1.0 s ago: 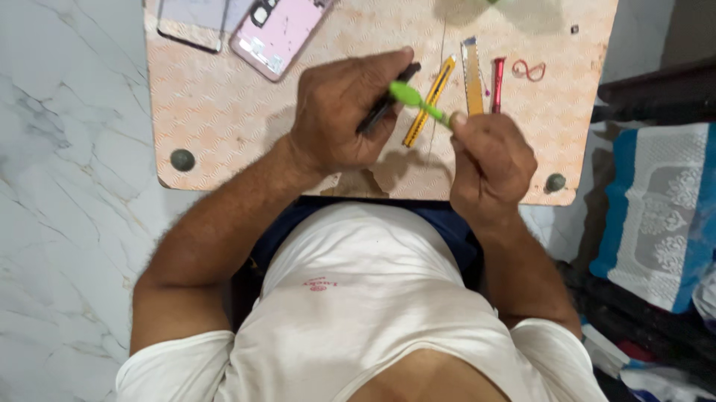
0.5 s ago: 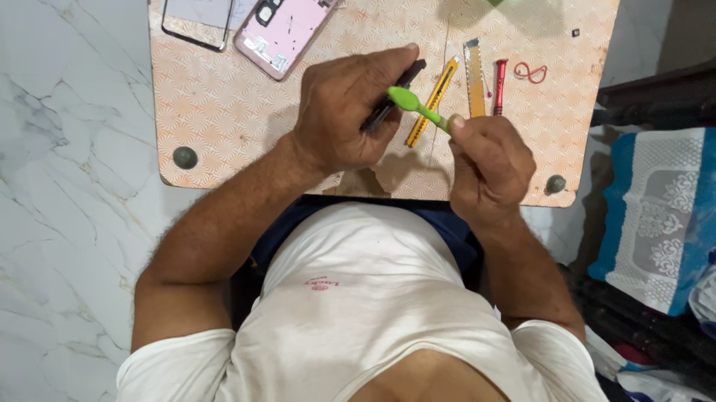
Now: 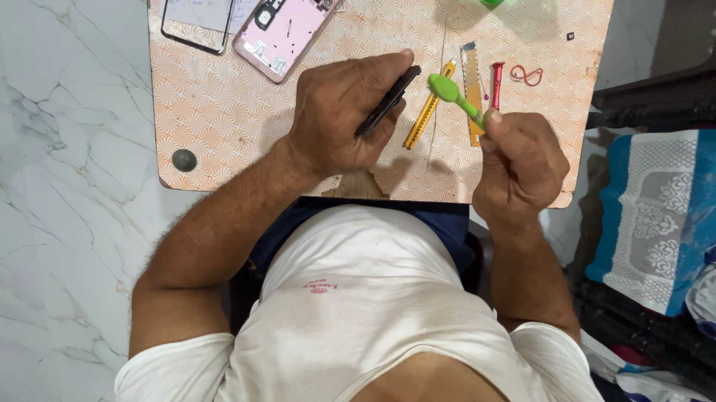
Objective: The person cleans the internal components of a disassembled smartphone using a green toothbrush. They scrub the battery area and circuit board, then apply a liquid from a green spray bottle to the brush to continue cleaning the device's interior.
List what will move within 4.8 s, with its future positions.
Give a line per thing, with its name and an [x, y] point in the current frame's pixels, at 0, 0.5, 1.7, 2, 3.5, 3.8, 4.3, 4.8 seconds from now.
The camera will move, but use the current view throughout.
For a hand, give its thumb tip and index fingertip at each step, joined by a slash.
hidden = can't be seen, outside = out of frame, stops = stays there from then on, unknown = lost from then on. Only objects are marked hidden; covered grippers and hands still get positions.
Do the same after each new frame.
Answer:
green toothbrush: [465, 106] [435, 109] [449, 103] [437, 104] [433, 109] [426, 117] [422, 117] [420, 121]
left hand: [402, 95]/[409, 55] [405, 97]/[409, 53] [405, 94]/[409, 51] [404, 97]/[408, 53] [405, 105]/[405, 59] [403, 108]/[405, 62] [402, 112]/[404, 66] [402, 113]/[403, 66]
right hand: [481, 127]/[489, 119] [464, 130]/[464, 119] [470, 125]/[476, 117] [465, 128]/[466, 118] [457, 130]/[457, 120] [456, 131]/[455, 122] [450, 132]/[451, 123] [445, 134]/[447, 124]

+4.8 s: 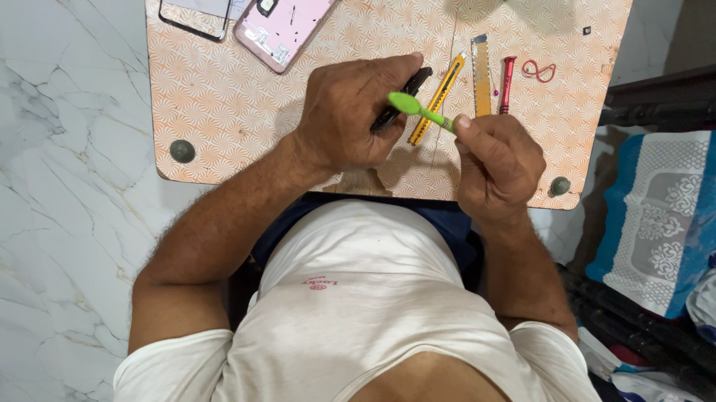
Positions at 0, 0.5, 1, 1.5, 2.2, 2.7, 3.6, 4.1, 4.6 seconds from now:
green toothbrush: [431, 115] [449, 109] [445, 119] [458, 114] [457, 117] [445, 126] [451, 116] [455, 122] [449, 117]
left hand: [412, 107]/[416, 57] [410, 101]/[415, 56] [406, 96]/[416, 52] [414, 100]/[421, 55] [413, 105]/[422, 64] [414, 112]/[423, 70] stops
right hand: [456, 130]/[459, 120] [476, 128]/[479, 119] [474, 139]/[476, 129] [480, 134]/[484, 125] [494, 132]/[489, 125] [487, 128]/[481, 123] [487, 119]/[481, 116] [500, 121]/[493, 118] [487, 122]/[481, 119]

